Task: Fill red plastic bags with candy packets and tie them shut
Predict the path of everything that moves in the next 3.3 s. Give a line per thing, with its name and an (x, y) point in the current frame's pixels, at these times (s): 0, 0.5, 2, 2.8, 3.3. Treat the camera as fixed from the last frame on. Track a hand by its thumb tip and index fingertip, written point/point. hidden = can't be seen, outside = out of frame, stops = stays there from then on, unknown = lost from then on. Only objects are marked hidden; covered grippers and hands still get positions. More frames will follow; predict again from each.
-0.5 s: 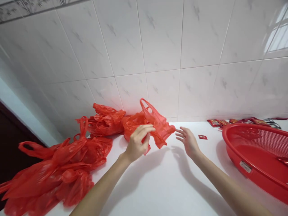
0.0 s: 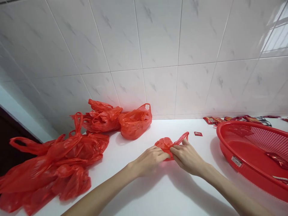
empty red plastic bag: (168, 147) (169, 145) (166, 153) (170, 163) (171, 163)
left hand: (158, 160)/(168, 161) (161, 147)/(149, 158) (144, 160)/(150, 159) (153, 170)/(152, 165) (154, 163)/(156, 166)
right hand: (176, 151)/(177, 159) (184, 154)/(171, 129) (182, 158)/(173, 144) (189, 161)/(180, 156) (184, 158)/(178, 157)

